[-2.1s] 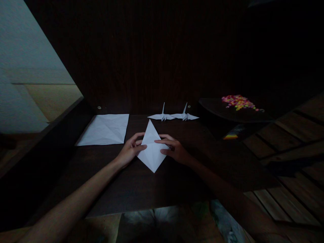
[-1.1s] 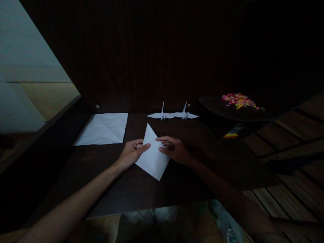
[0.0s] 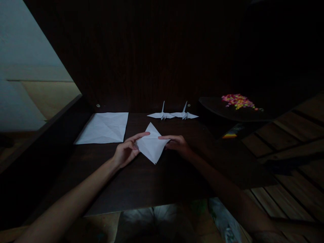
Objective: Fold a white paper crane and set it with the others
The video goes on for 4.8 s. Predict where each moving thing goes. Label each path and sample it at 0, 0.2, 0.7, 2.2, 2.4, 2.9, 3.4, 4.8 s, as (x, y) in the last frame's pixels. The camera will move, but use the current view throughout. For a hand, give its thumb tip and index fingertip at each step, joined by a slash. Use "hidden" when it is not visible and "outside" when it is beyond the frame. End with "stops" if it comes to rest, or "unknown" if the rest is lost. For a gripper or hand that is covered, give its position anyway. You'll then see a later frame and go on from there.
partly folded white origami paper: (152, 143) (153, 143) (153, 144) (162, 145) (162, 146) (162, 147) (159, 147) (149, 155)
left hand: (136, 147)/(149, 134) (141, 150)/(150, 134) (149, 141)/(150, 138) (153, 149)/(155, 136) (155, 149)/(153, 135) (155, 148)/(155, 139) (153, 144)/(152, 141) (157, 150)/(150, 140)
right hand: (164, 146)/(159, 139) (165, 143)/(159, 138) (163, 146)/(159, 138) (161, 142)/(165, 139) (160, 143)/(165, 138) (163, 137)/(163, 140) (169, 132)/(165, 140) (159, 145)/(157, 148)

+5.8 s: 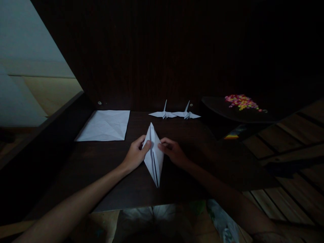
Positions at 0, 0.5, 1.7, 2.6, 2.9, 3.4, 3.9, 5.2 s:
partly folded white origami paper: (154, 155) (156, 161) (148, 171) (160, 173) (161, 174) (164, 174) (159, 166) (160, 166)
left hand: (151, 140)/(153, 144) (157, 147)/(155, 150) (156, 145)/(154, 147) (162, 152)/(158, 155) (162, 154)/(159, 158) (163, 154)/(160, 158) (160, 147)/(159, 148) (160, 147)/(160, 148)

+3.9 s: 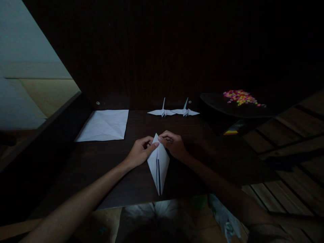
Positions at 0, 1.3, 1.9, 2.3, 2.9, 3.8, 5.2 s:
left hand: (160, 144)/(159, 146) (160, 145)/(160, 145) (160, 148)/(160, 148) (161, 149)/(160, 150) (162, 150)/(155, 155) (162, 150)/(160, 152) (161, 148)/(158, 152)

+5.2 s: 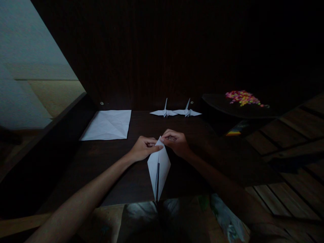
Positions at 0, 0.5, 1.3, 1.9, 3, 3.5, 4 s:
partly folded white origami paper: (159, 165) (159, 166) (159, 158) (160, 157) (159, 149) (157, 148) (156, 148)
left hand: (164, 148)/(160, 152) (164, 148)/(162, 151) (159, 140)/(159, 143) (158, 139)/(159, 141) (156, 136)/(155, 138) (155, 142)/(151, 142) (156, 145)/(149, 145)
right hand: (161, 140)/(161, 142) (161, 139)/(161, 141) (159, 138)/(160, 143) (160, 140)/(161, 144) (161, 139)/(161, 141) (161, 144)/(162, 143) (160, 147)/(163, 146)

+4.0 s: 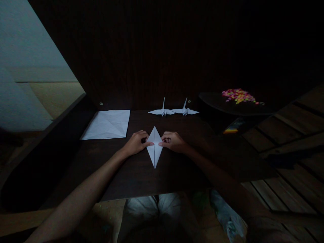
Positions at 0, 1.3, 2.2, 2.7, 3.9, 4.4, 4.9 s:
left hand: (154, 143)/(147, 143) (154, 143)/(147, 146) (154, 144)/(147, 146) (154, 144)/(148, 146) (150, 144)/(147, 145) (150, 143)/(149, 146) (145, 146)/(148, 144)

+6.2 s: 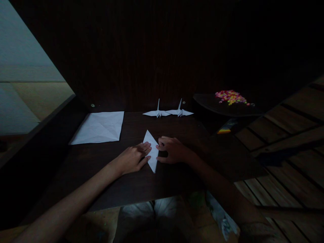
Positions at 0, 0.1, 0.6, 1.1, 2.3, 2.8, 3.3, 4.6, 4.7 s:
partly folded white origami paper: (151, 150) (151, 150) (151, 150) (152, 146) (151, 147) (148, 144) (147, 143) (149, 147) (150, 147)
left hand: (150, 159)/(154, 150) (150, 163)/(154, 149) (148, 157)/(152, 150) (145, 145)/(146, 138) (143, 157)/(156, 150) (146, 150)/(149, 145) (150, 152)/(152, 146) (148, 147)/(146, 131) (148, 146)/(146, 131)
right hand: (157, 160)/(160, 153) (159, 160)/(159, 152) (158, 155)/(157, 149) (157, 144)/(157, 139) (160, 139)/(156, 136) (166, 140)/(156, 139) (165, 136)/(158, 135) (155, 144)/(147, 137) (155, 144)/(147, 137)

